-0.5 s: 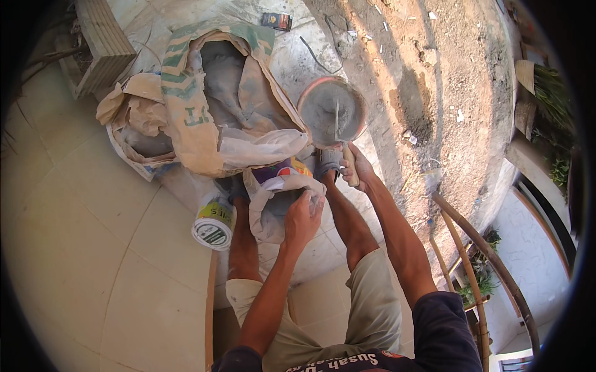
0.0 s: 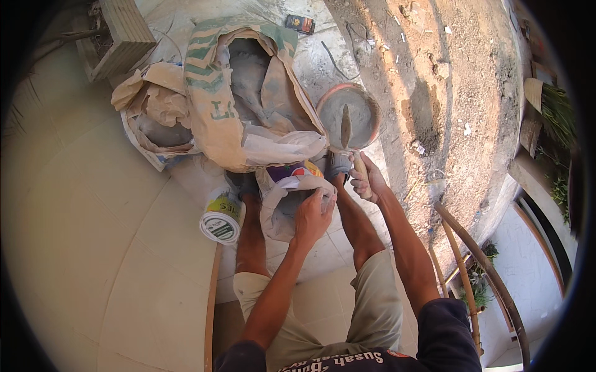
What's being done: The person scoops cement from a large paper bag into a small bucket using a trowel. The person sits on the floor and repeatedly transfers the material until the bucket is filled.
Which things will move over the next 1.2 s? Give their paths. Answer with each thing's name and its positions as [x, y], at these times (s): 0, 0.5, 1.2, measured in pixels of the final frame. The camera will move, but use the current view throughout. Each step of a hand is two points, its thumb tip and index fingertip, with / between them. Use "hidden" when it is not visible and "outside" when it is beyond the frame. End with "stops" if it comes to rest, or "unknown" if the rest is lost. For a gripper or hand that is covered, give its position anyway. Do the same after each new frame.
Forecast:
metal trowel with wooden handle: [350, 145] [338, 132] [322, 124]
right hand: [363, 151]/[352, 159] [350, 151]/[340, 157] [331, 142]/[325, 144]

